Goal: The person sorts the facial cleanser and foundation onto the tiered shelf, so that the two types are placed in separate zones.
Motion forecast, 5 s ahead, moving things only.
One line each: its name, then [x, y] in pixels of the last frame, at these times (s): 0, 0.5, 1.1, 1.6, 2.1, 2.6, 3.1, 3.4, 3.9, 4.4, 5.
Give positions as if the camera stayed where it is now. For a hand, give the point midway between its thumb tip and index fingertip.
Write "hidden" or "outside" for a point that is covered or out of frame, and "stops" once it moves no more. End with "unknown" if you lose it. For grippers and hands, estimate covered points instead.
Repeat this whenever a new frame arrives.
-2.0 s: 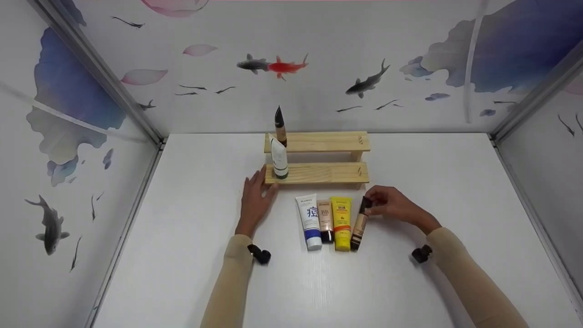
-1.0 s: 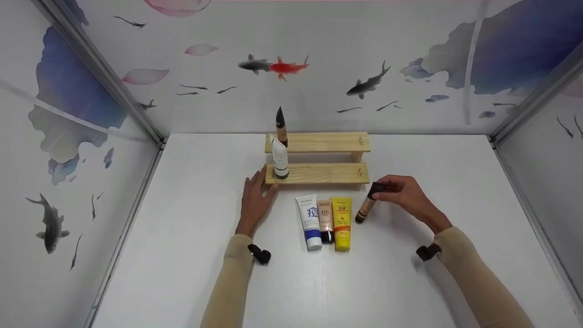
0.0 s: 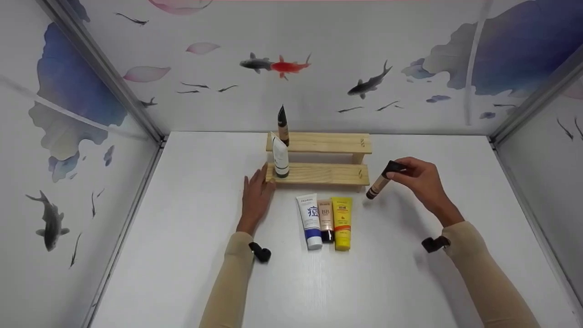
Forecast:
slim black and tan foundation tube: [382, 180] [383, 172] [375, 156] [358, 149] [344, 142] [331, 136] [320, 132] [314, 129] [308, 127] stops
right hand: [391, 171] [392, 163] [383, 147] [364, 139] [349, 132] [336, 126] [324, 121] [318, 119] [311, 117] [308, 119] [310, 124]

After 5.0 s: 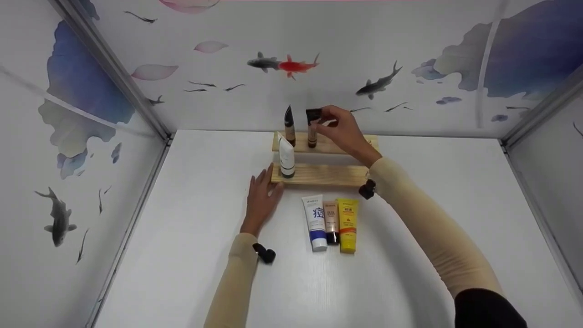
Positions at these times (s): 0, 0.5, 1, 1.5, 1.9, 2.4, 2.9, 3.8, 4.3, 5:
right hand: [317, 125] [330, 129] [340, 142] [345, 158] [349, 169] [356, 180] [363, 192] [362, 213] [361, 219] [354, 219]

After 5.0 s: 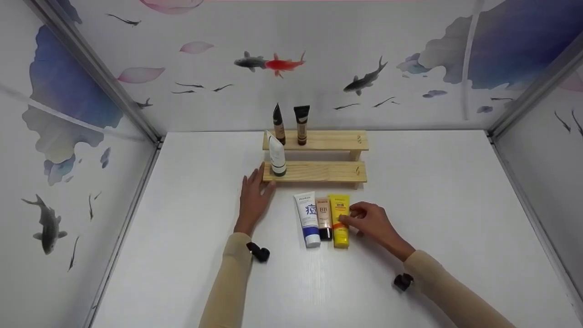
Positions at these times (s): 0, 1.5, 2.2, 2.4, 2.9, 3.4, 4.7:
yellow facial cleanser tube: [340, 220] [347, 220] [353, 220] [355, 219] [360, 215] [363, 206] [367, 183]
right hand: [347, 214] [352, 215] [357, 215] [359, 215] [364, 211] [367, 201] [372, 181]

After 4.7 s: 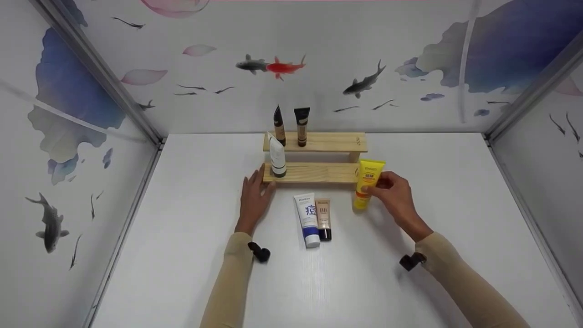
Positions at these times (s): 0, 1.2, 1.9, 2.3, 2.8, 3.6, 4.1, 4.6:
yellow facial cleanser tube: [366, 184] [348, 171] [335, 163] [327, 161] [322, 159] [316, 158] stops
right hand: [371, 182] [352, 170] [338, 163] [331, 161] [326, 158] [320, 157] stops

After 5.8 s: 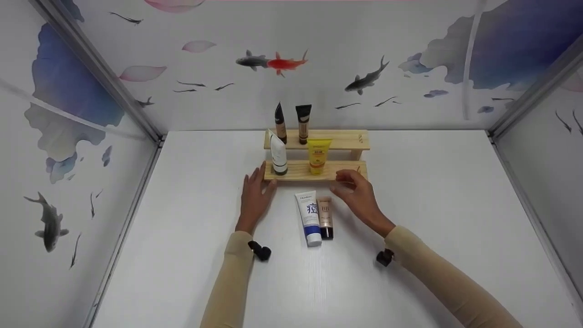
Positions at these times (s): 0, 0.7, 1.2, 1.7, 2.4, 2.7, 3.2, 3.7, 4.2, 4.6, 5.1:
beige BB cream tube with black cap: [325, 218] [325, 218] [325, 218] [325, 218] [326, 218] [328, 215] [332, 212] [342, 204] [358, 196] [368, 187] [375, 172]
right hand: [337, 181] [333, 196] [330, 205] [330, 206] [332, 208] [334, 203] [337, 199] [347, 191] [364, 184] [374, 177] [381, 164]

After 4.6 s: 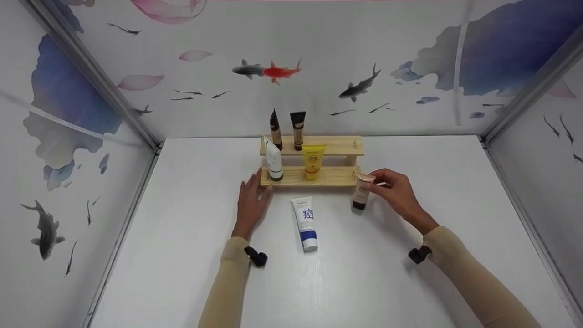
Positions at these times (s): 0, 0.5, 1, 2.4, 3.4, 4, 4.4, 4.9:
beige BB cream tube with black cap: [363, 192] [368, 176] [368, 163] [350, 135] [332, 133] stops
right hand: [368, 182] [375, 169] [376, 155] [357, 127] [338, 125] [337, 126] [339, 126] [347, 129]

